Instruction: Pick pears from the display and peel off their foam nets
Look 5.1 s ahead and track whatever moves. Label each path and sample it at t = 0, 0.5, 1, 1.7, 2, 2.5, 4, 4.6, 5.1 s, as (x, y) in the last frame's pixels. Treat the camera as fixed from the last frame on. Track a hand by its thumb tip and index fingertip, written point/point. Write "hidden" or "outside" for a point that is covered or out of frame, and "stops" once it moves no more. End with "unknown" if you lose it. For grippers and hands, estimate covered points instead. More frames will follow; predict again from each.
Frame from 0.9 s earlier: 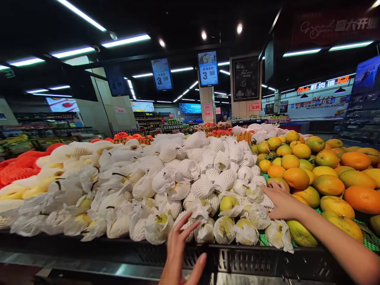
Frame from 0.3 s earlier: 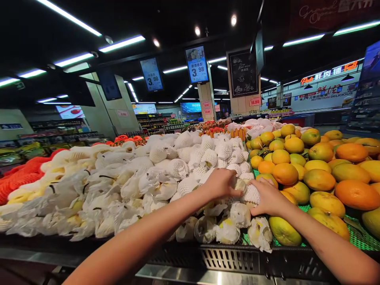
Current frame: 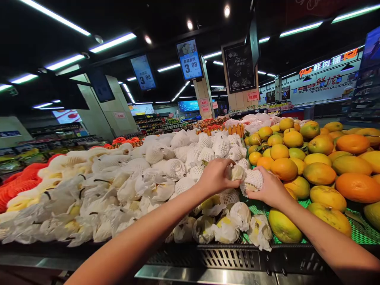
pear in white foam net: (254, 181) (264, 166) stops
pear wrapped in white paper: (236, 173) (254, 198) (251, 205) stops
pear wrapped in white paper: (240, 215) (240, 215) (244, 215) (242, 214) (240, 175) (249, 186) (242, 216) (245, 216) (241, 212)
left hand: (240, 183)/(234, 166) (257, 216)/(256, 195) (243, 226)/(241, 197) (233, 227)/(248, 207) (236, 186)/(244, 169) (244, 193)/(260, 183) (248, 237)/(237, 209) (263, 246)/(237, 205) (238, 187)/(233, 188)
right hand: (247, 190)/(253, 171) (255, 174)/(269, 158) (254, 175)/(268, 159) (254, 175)/(268, 159) (256, 172)/(272, 157) stops

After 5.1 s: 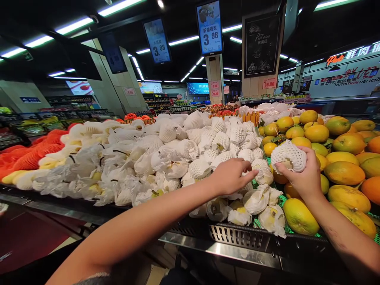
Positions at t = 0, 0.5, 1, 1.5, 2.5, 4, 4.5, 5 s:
pear wrapped in white paper: (256, 199) (256, 199) (256, 199) (256, 199) (256, 199) (248, 176) (249, 176) (245, 176)
pear in white foam net: (244, 185) (244, 182) (241, 179) (225, 164) hidden hidden hidden hidden
left hand: (257, 175)/(249, 176) (238, 194)/(253, 184) (237, 192)/(247, 172) (228, 177)/(234, 152) (257, 193)/(246, 172) (245, 181)/(250, 169) (252, 184)/(250, 163) (237, 232)/(250, 208)

